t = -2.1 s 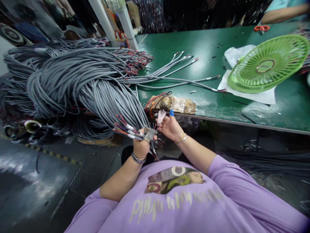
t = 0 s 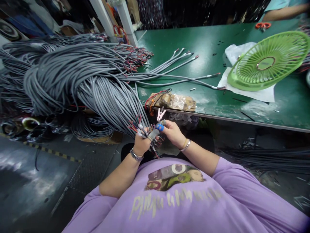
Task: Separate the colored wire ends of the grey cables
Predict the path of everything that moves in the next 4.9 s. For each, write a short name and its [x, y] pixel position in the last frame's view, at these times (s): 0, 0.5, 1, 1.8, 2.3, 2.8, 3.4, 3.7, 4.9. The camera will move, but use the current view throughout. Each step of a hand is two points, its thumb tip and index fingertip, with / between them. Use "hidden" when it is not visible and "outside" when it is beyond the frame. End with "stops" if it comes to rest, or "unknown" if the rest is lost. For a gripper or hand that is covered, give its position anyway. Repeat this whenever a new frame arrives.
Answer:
bunch of grey cables with colored wire ends: [143, 133] [140, 132] [140, 133] [137, 127] [143, 126] [138, 127] [142, 127] [140, 131] [131, 125]
left hand: [158, 131]/[158, 136] [154, 128]/[155, 133] [155, 130]/[156, 134] [154, 124]/[154, 130] [157, 125]/[157, 129] [152, 123]/[152, 128] [155, 123]/[155, 128] [153, 126]/[153, 130] [144, 120]/[148, 122]
right hand: [156, 127]/[159, 128] [158, 127]/[159, 128] [159, 125]/[160, 126] [163, 107]/[157, 116] [164, 105]/[159, 113] [162, 107]/[157, 114] [164, 104]/[157, 111] [170, 106]/[160, 114] [167, 127]/[164, 128]

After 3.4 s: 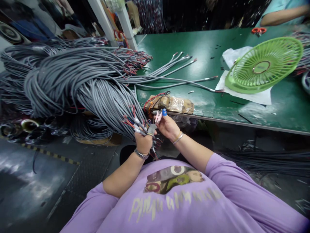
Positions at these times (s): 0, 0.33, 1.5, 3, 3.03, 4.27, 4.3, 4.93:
bunch of grey cables with colored wire ends: [141, 129] [138, 133] [129, 127] [143, 138] [144, 138] [137, 142] [137, 143] [133, 158]
left hand: [154, 125]/[154, 130] [152, 128]/[152, 132] [143, 122]/[147, 124] [156, 140]/[157, 134] [156, 141]/[157, 134] [153, 143]/[152, 138] [152, 142]/[152, 137] [143, 147]/[144, 139]
right hand: [163, 106]/[156, 114] [169, 108]/[159, 116] [165, 129]/[163, 130] [151, 144]/[146, 136] [151, 144]/[146, 137] [150, 138]/[149, 136] [150, 138]/[149, 136] [148, 158]/[148, 158]

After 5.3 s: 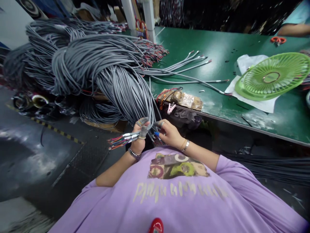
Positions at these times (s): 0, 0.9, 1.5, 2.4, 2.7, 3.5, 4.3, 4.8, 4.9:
bunch of grey cables with colored wire ends: [134, 136] [139, 118] [150, 126] [152, 125] [149, 124] [151, 118] [155, 115] [152, 118] [152, 117]
left hand: [145, 128]/[146, 120] [153, 116]/[153, 107] [164, 123]/[163, 129] [166, 126]/[163, 130] [162, 122]/[162, 126] [167, 121]/[165, 125] [171, 121]/[166, 125] [168, 119]/[165, 125] [168, 119]/[166, 124]
right hand: [157, 133]/[155, 127] [158, 127]/[157, 129] [167, 126]/[163, 125] [165, 122]/[166, 123] [164, 121]/[167, 123] [178, 103]/[169, 111] [176, 100]/[167, 106] [174, 103]/[168, 110] [175, 101]/[167, 109]

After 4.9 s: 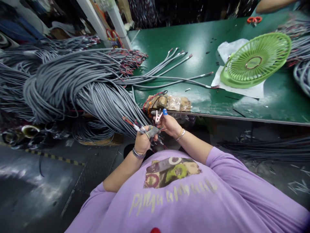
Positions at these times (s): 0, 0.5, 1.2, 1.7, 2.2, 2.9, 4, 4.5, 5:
bunch of grey cables with colored wire ends: [140, 129] [142, 129] [142, 131] [143, 130] [140, 136] [143, 133] [146, 136] [147, 138] [141, 136]
left hand: [157, 128]/[156, 134] [158, 129]/[157, 135] [158, 128]/[157, 134] [158, 127]/[157, 132] [156, 131]/[156, 136] [157, 129]/[157, 132] [158, 134]/[157, 138] [163, 138]/[159, 142] [154, 131]/[156, 134]
right hand: [162, 107]/[156, 117] [163, 106]/[155, 114] [162, 108]/[155, 116] [160, 107]/[156, 115] [162, 108]/[155, 115] [160, 106]/[156, 114] [162, 130]/[161, 127] [156, 131]/[159, 131] [156, 128]/[159, 129]

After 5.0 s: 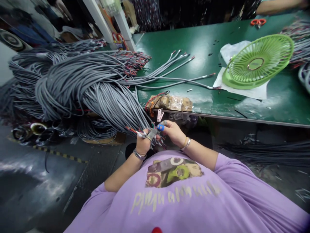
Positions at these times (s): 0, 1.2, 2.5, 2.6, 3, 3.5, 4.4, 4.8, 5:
bunch of grey cables with colored wire ends: [142, 135] [141, 125] [143, 131] [144, 130] [146, 129] [144, 133] [145, 130] [144, 130] [144, 133]
right hand: [157, 127]/[160, 128] [163, 110]/[159, 119] [162, 108]/[156, 115] [162, 108]/[157, 114] stops

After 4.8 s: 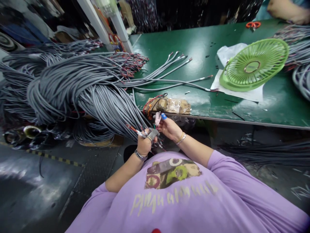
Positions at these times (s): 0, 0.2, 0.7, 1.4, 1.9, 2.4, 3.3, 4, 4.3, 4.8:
bunch of grey cables with colored wire ends: [142, 134] [142, 137] [141, 134] [141, 136] [141, 136] [143, 135] [141, 135] [143, 136] [142, 138] [150, 141]
left hand: [156, 130]/[156, 135] [157, 132]/[155, 137] [155, 130]/[155, 136] [155, 131]/[155, 136] [155, 130]/[155, 135] [155, 130]/[155, 134] [153, 129]/[154, 132] [155, 130]/[155, 134] [154, 131]/[154, 136] [162, 138]/[160, 144]
right hand: [161, 111]/[156, 118] [161, 112]/[156, 119] [160, 111]/[156, 118] [163, 110]/[155, 118] [160, 112]/[155, 118] [159, 110]/[156, 117] [158, 114]/[157, 119] [159, 110]/[155, 116] [163, 112]/[157, 122] [158, 133]/[159, 133]

